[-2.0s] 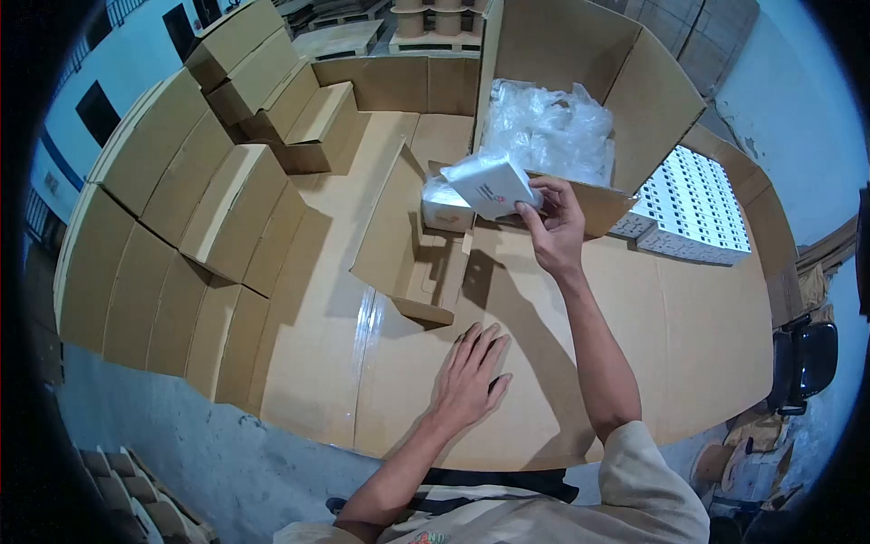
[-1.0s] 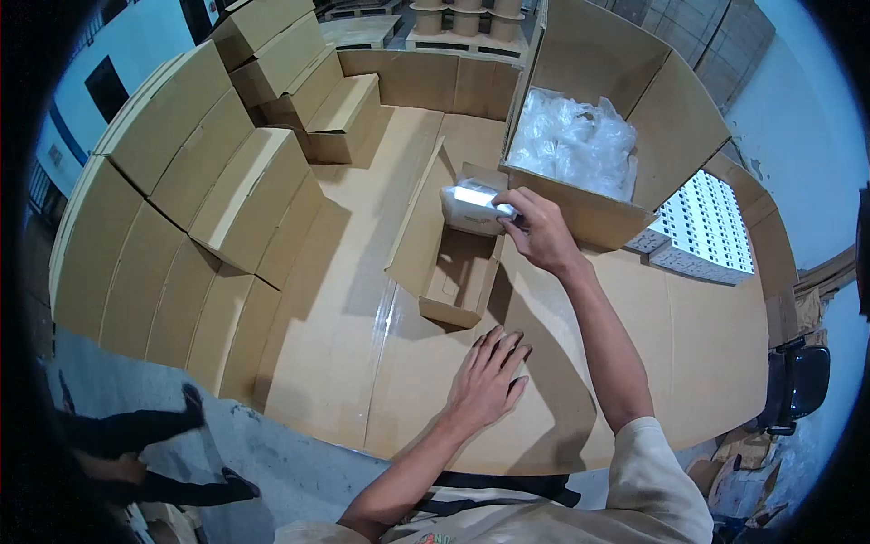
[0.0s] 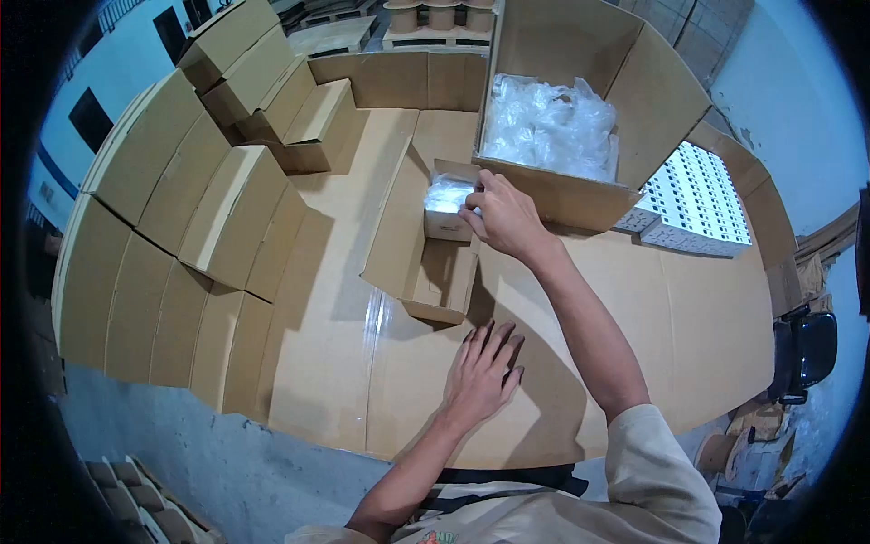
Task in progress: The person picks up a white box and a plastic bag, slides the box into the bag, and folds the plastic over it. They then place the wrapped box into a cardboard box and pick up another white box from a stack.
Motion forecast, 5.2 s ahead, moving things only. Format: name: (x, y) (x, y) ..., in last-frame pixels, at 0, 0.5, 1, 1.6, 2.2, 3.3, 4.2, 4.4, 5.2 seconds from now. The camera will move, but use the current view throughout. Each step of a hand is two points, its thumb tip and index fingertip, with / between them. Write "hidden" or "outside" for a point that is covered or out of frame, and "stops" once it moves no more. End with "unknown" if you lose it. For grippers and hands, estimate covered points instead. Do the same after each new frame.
white box with red logo: hidden hidden (678, 238) (677, 242) (663, 248) (561, 242) (560, 253) (563, 252) (570, 250)
left hand: (518, 370)/(517, 337) (527, 337)/(527, 309) (544, 270)/(547, 248) (546, 261)/(549, 236) (546, 268)/(545, 245) (546, 255)/(542, 226) (535, 260)/(537, 240) (548, 265)/(541, 230) (554, 163)/(550, 149)
right hand: (466, 214)/(471, 208) (551, 243)/(546, 220) (669, 254)/(683, 232) (675, 257)/(683, 237) (666, 261)/(674, 245) (575, 268)/(584, 254) (575, 271)/(588, 249) (577, 275)/(590, 246) (591, 274)/(597, 244)

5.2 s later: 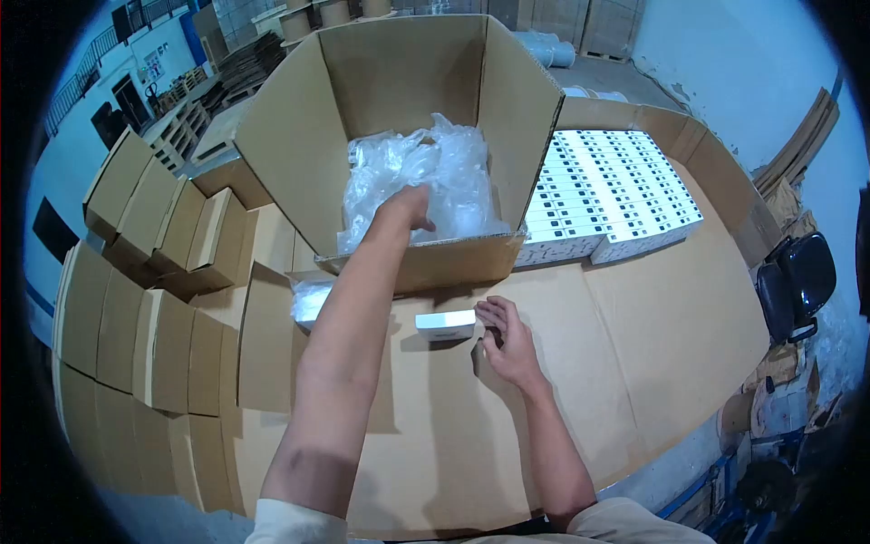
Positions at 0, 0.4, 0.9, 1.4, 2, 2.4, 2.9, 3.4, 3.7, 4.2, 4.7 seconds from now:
clear plastic bag: hidden (425, 184) (406, 157) (437, 339) (448, 379) (451, 365) (449, 373) (453, 374) (447, 379) (454, 388) (448, 392)
left hand: (431, 218)/(425, 204) (434, 178)/(421, 171) (404, 138)/(398, 137) (408, 327)/(409, 315) (426, 363)/(427, 354) (426, 362)/(435, 366) (409, 363)/(417, 374) (410, 363)/(400, 359) (448, 377)/(435, 361) (462, 391)/(446, 372) (462, 391)/(448, 368)
right hand: (491, 335)/(489, 301) (489, 334)/(489, 304) (493, 334)/(495, 306) (504, 346)/(500, 328) (469, 359)/(473, 357) (463, 362)/(480, 347) (488, 351)/(487, 355) (491, 351)/(490, 357) (482, 357)/(482, 362) (472, 372)/(494, 349) (457, 395)/(455, 378)

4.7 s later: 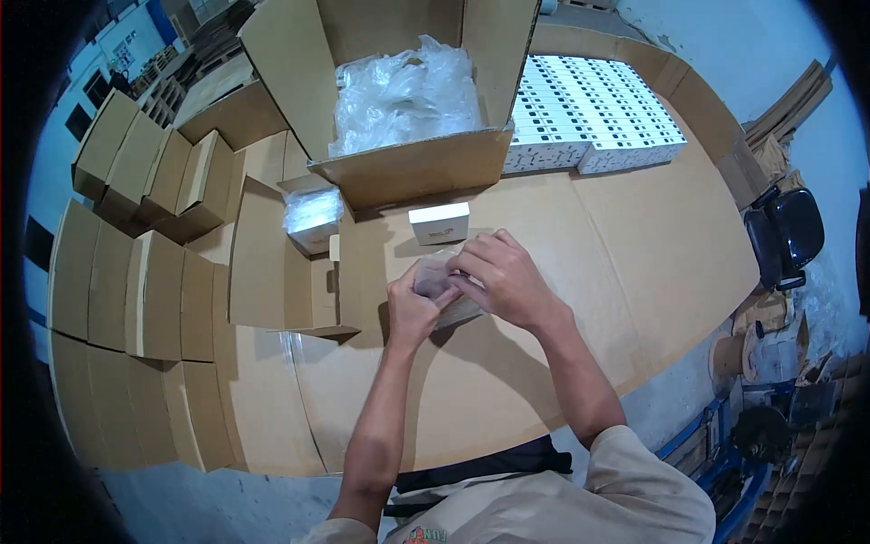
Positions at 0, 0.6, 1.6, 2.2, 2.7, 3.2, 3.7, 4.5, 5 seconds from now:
white box with red logo: (439, 224) (439, 224) (439, 224) (447, 219) (474, 188) (464, 221) (461, 235) (436, 237) (438, 248)
left hand: (460, 288)/(445, 265) (469, 295)/(450, 266) (464, 288)/(448, 271) (465, 288)/(447, 269) (464, 289)/(448, 269) (462, 289)/(448, 270) (463, 289)/(445, 266) (415, 254)/(419, 252) (396, 252)/(412, 251)
right hand: (457, 286)/(453, 265) (449, 285)/(438, 267) (495, 205)/(490, 188) (464, 225)/(467, 198) (503, 206)/(515, 199) (496, 218)/(507, 208) (487, 224)/(494, 210) (466, 260)/(465, 206) (461, 260)/(460, 217)

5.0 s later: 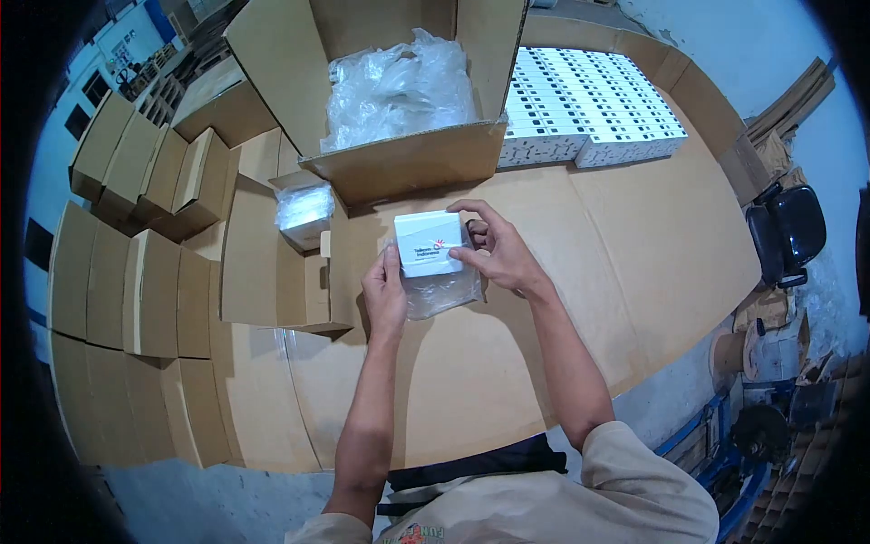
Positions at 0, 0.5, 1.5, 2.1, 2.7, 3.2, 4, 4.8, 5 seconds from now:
white box with red logo: (430, 243) (435, 267) (427, 257) (434, 262) (437, 261) (435, 260) (440, 250) (438, 258) (437, 257)
clear plastic bag: (438, 282) (437, 271) (428, 250) (435, 257) (435, 255) (432, 254) (438, 245) (438, 255) (438, 256)
left hand: (388, 247)/(405, 246) (389, 243)/(406, 232) (380, 240)/(399, 226) (414, 254)/(414, 255) (409, 245)/(399, 255) (407, 244)/(400, 249) (420, 257)/(401, 245) (431, 263)/(418, 239) (434, 267)/(408, 233)
right hand: (452, 256)/(452, 212) (455, 251)/(455, 239) (439, 261)/(450, 207) (454, 257)/(450, 249) (459, 246)/(460, 234) (456, 263)/(447, 243) (460, 253)/(461, 233) (463, 263)/(457, 223) (468, 262)/(458, 225)

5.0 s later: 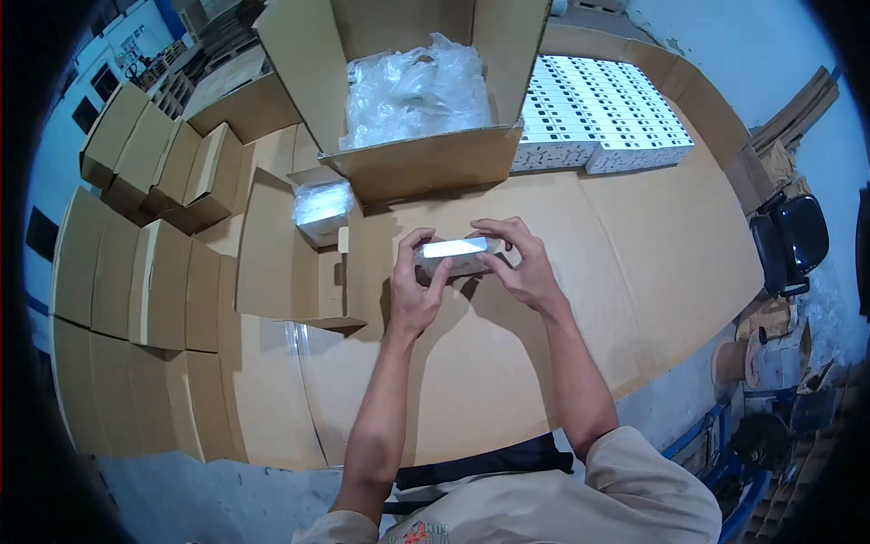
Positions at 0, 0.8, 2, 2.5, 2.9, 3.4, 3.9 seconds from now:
white box with red logo: (454, 256) (331, 187) (320, 228) stops
clear plastic bag: (454, 254) (325, 185) (318, 223) stops
left hand: (450, 265)/(426, 231) (437, 391)/(413, 351) (437, 389)/(415, 349) (445, 376)/(423, 335) (454, 290)/(433, 251) (440, 225)/(426, 202) (443, 231)/(438, 206)
right hand: (484, 261)/(476, 225) (370, 203)/(364, 179) (342, 226)/(331, 220) (371, 236)/(329, 215) (525, 200)/(511, 154) (625, 189)/(628, 149) (621, 177)/(632, 154)

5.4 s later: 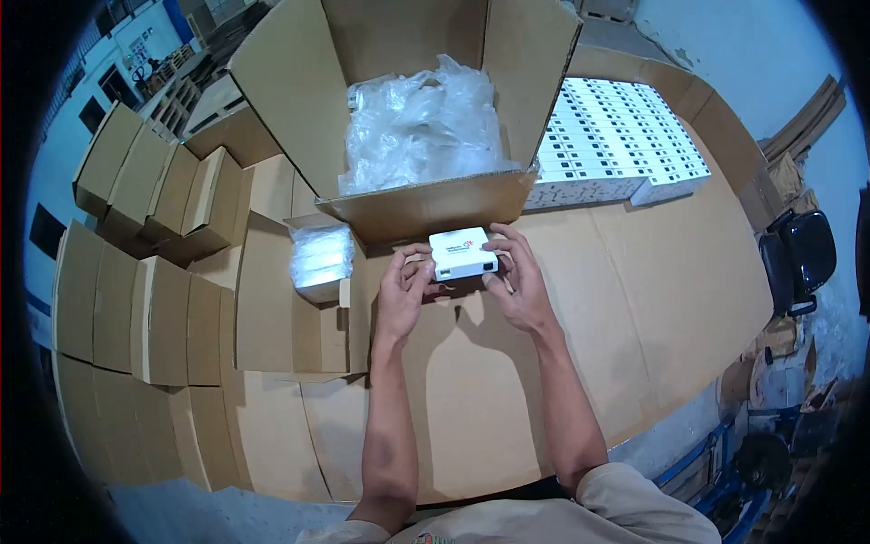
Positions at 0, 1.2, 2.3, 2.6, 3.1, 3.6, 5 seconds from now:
clear plastic bag: hidden hidden hidden (447, 137) (435, 107) (403, 74) (464, 327)
left hand: (429, 262)/(429, 250) (431, 288)/(417, 249) (431, 155)/(439, 144) (448, 142)/(436, 137) (425, 103)/(425, 99) (420, 88)/(410, 77) (444, 315)/(441, 321)
right hand: (485, 269)/(488, 245) (495, 285)/(498, 241) (504, 277)/(505, 240) (503, 276)/(504, 242) (502, 277)/(504, 243) (513, 279)/(518, 253) (479, 321)/(496, 312)

